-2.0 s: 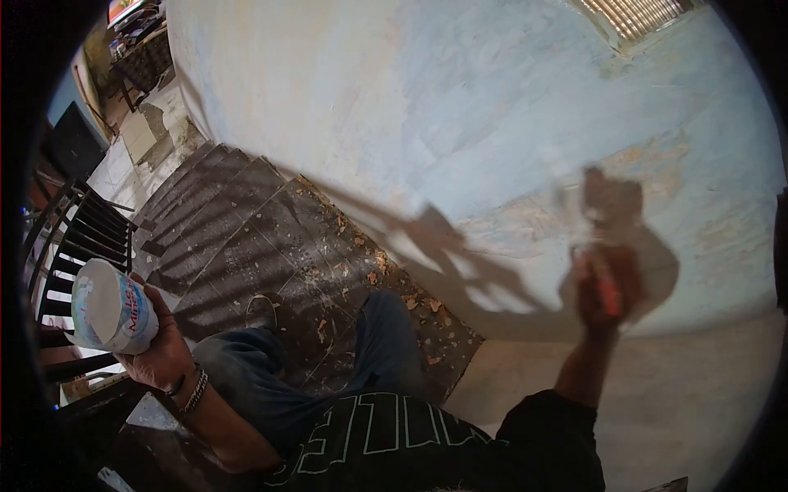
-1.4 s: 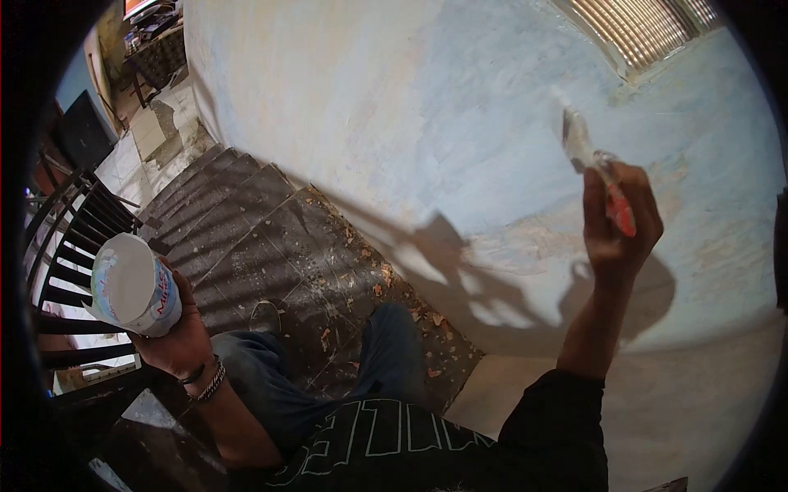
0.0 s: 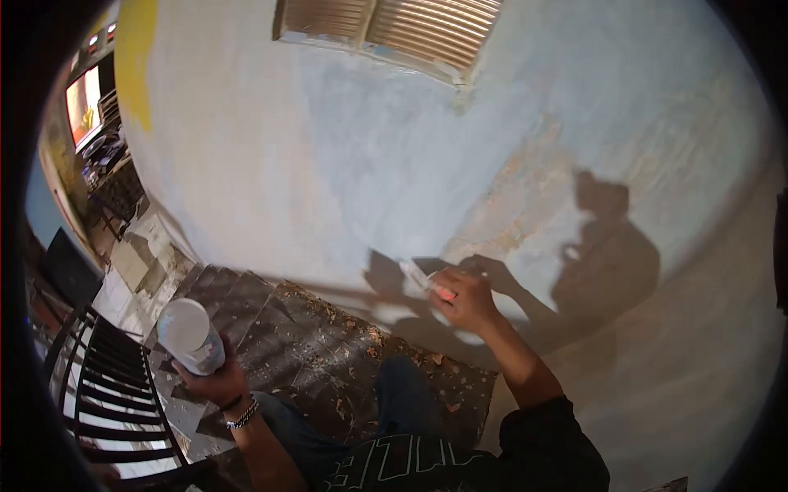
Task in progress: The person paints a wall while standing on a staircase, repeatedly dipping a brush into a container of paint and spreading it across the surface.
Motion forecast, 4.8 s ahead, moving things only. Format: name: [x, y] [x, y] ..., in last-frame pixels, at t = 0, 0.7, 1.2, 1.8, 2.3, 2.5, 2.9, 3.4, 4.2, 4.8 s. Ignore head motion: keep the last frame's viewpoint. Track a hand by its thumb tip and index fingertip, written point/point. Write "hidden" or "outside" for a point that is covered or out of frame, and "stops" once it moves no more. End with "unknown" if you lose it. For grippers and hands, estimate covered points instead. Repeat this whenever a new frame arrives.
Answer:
plastic paint cup: [191, 336] [205, 329] [213, 320] [209, 323] [211, 319] [216, 316] [240, 317] [253, 315] [414, 360] [431, 342]
paintbrush with red-tipped handle: [426, 282] [564, 183] [556, 187] [524, 171] [540, 252] [644, 187] [484, 302] [671, 220] [464, 359] [495, 342]
left hand: [172, 359]/[176, 336] [184, 352]/[189, 327] [187, 346]/[199, 320] [183, 349]/[193, 322] [183, 342]/[195, 314] [190, 338]/[202, 311] [210, 332]/[221, 309] [223, 330]/[236, 305] [378, 342]/[404, 338] [400, 329]/[425, 325]
right hand: [431, 293]/[434, 280] [559, 218]/[567, 206] [561, 206]/[565, 189] [515, 226]/[528, 217] [550, 263]/[547, 249] [641, 206]/[649, 203] [486, 333]/[489, 327] [666, 239]/[679, 235] [465, 358]/[470, 351] [508, 341]/[508, 339]

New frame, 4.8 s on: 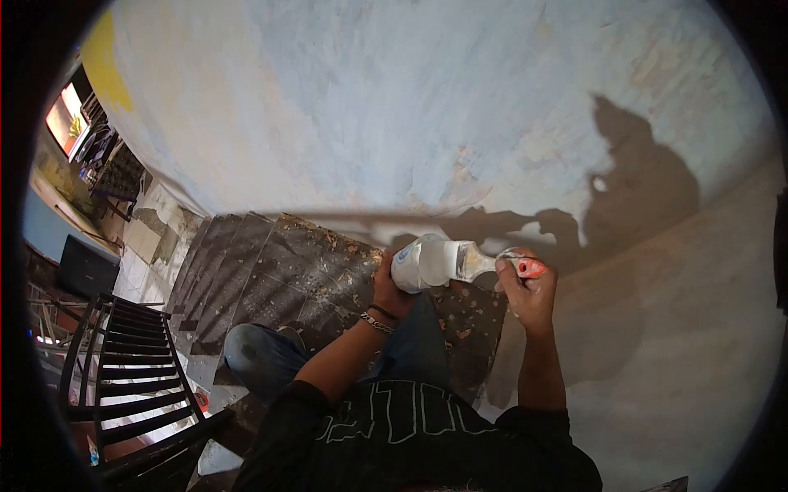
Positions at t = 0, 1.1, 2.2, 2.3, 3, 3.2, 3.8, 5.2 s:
plastic paint cup: [421, 263] [310, 242] [189, 261] [190, 261] [189, 264] [185, 269] [186, 270] [155, 357]
paintbrush with red-tipped handle: [485, 263] [501, 188] [616, 169] [649, 161] [623, 133] [441, 237] [506, 203] [460, 243]
left hand: [386, 250]/[414, 244] [275, 249]/[296, 228] [169, 280]/[180, 253] [169, 280]/[180, 252] [173, 285]/[180, 256] [168, 291]/[175, 259] [171, 291]/[177, 258] [154, 367]/[154, 336]
right hand: [500, 262]/[501, 259] [510, 209]/[516, 197] [622, 190]/[630, 180] [649, 187]/[657, 178] [629, 153]/[638, 141] [455, 249]/[458, 238] [511, 221]/[517, 215] [465, 253]/[469, 249]

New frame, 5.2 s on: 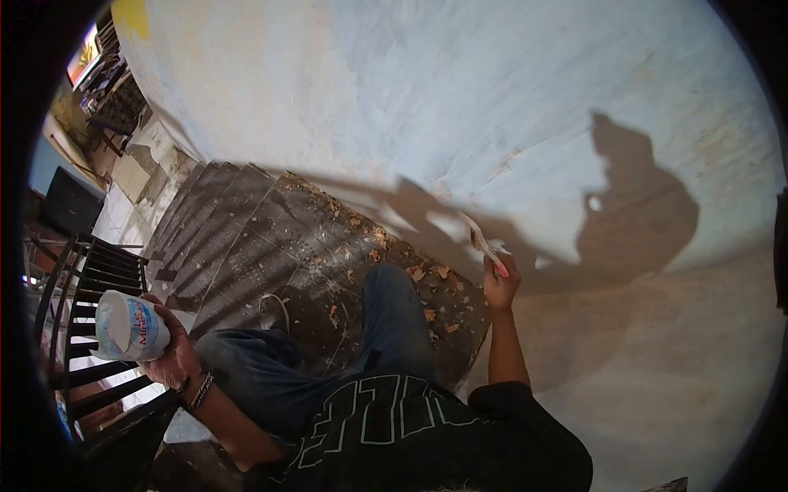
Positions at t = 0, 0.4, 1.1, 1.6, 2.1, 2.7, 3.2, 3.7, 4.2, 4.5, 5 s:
plastic paint cup: [130, 327] [196, 331] [279, 345] [266, 346] [266, 356] [261, 338] [288, 328] stops
paintbrush with red-tipped handle: [484, 244] [472, 229] [419, 251] [431, 230] [412, 224] [429, 226] [442, 252] [447, 228] [484, 241] [476, 231] [496, 227]
left hand: [129, 341]/[130, 301] [183, 344]/[194, 302] [265, 349]/[275, 313] [232, 330]/[257, 306] [231, 338]/[253, 318] [226, 326]/[250, 300] [253, 318]/[274, 287] [251, 312]/[279, 290] stops
right hand: [486, 255]/[492, 252] [477, 239]/[482, 234] [435, 280]/[429, 269] [420, 246]/[416, 246] [406, 235]/[397, 239] [442, 251]/[444, 243] [455, 291]/[445, 270] [453, 257]/[451, 251] [485, 265]/[483, 260] [484, 259]/[481, 252] [497, 261]/[496, 257]

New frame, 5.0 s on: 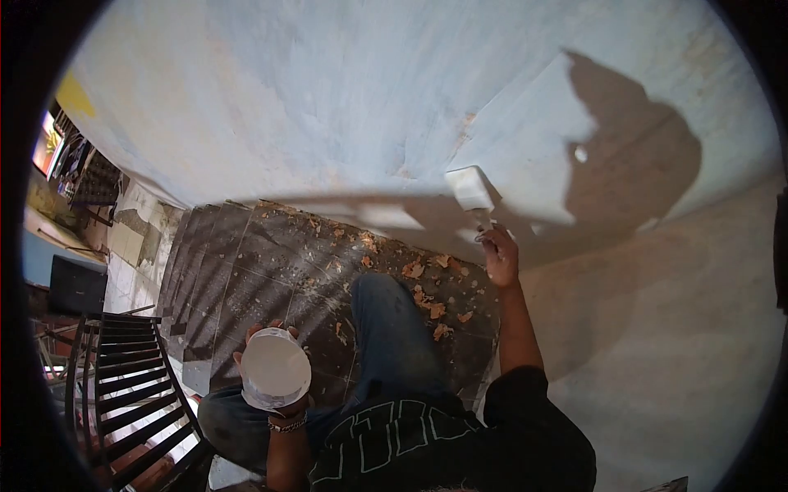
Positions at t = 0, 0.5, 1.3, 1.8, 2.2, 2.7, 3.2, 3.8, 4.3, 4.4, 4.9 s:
plastic paint cup: [275, 369] [273, 381] [273, 371] [264, 370] [263, 360] [261, 365] [259, 368] [260, 368] [260, 368] [261, 354] [247, 313]
paintbrush with red-tipped handle: [477, 205] [420, 219] [412, 238] [515, 148] [510, 144] [397, 213] [457, 164] [395, 203] [524, 133] [454, 190] [538, 234]
left hand: [235, 356]/[255, 328] [231, 369]/[250, 338] [228, 364]/[245, 337] [219, 365]/[237, 336] [221, 357]/[238, 330] [215, 361]/[231, 332] [213, 361]/[227, 332] unknown
right hand: [487, 243]/[484, 239] [435, 248]/[431, 241] [414, 251]/[417, 235] [516, 163]/[527, 152] [508, 166]/[519, 153] [396, 224]/[404, 212] [462, 182]/[475, 176] [396, 209]/[402, 196] [517, 162]/[532, 147] [453, 211]/[461, 190] [537, 259]/[544, 234]

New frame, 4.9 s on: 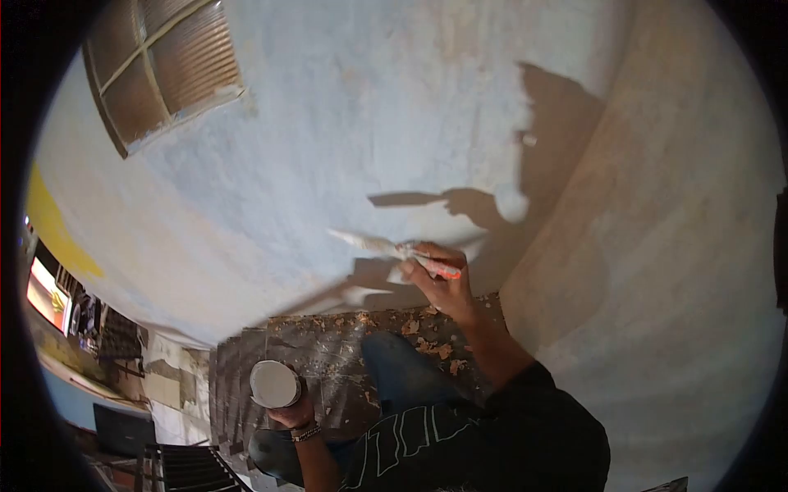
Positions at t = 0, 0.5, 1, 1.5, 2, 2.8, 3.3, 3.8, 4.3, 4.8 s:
plastic paint cup: [276, 385] [278, 370] [279, 374] [279, 372] [282, 372] [281, 372] [282, 368] [280, 369] [277, 373] [273, 376]
paintbrush with red-tipped handle: [398, 251] [513, 227] [541, 172] [538, 177] [592, 13] [504, 164] outside [525, 175] hidden [449, 208]
left hand: [258, 396]/[265, 370] [269, 379]/[271, 356] [265, 383]/[272, 360] [264, 383]/[272, 359] [271, 383]/[276, 358] [265, 383]/[273, 359] [265, 380]/[271, 357] [264, 380]/[268, 358] [264, 387]/[267, 363] [258, 389]/[263, 364]
right hand: [404, 265]/[403, 249] [518, 237]/[519, 228] [551, 177]/[552, 182] [541, 193]/[544, 184] [596, 18]/[594, 25] [512, 177]/[518, 176] outside [532, 188]/[536, 185] unknown

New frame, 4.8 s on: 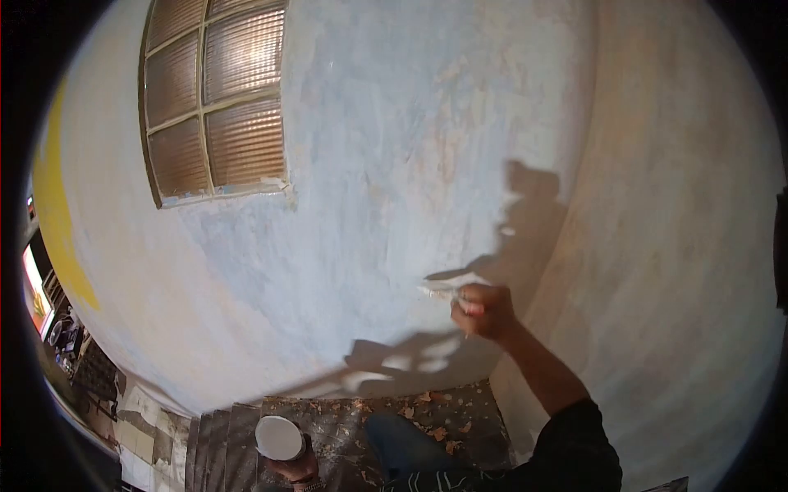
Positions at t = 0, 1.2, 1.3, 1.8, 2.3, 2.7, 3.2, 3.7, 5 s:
plastic paint cup: [281, 439] [244, 476] [238, 489] outside outside [266, 489] [260, 487] [261, 479] [260, 480]
paintbrush with red-tipped handle: [449, 295] [386, 380] [376, 377] [311, 360] [285, 353] [236, 279] [295, 293] [284, 183] [248, 195]
left hand: [265, 449]/[271, 428] [234, 491]/[229, 463] outside/[223, 473] outside/[235, 489] outside/[240, 487] outside/[246, 485] outside/[239, 486] outside/[237, 484] outside/[236, 480]
right hand: [456, 306]/[467, 306] [393, 388]/[392, 382] [380, 382]/[379, 376] [312, 366]/[315, 360] [284, 355]/[292, 352] [229, 285]/[240, 289] [297, 300]/[294, 287] [286, 178]/[292, 180] [244, 183]/[258, 191]

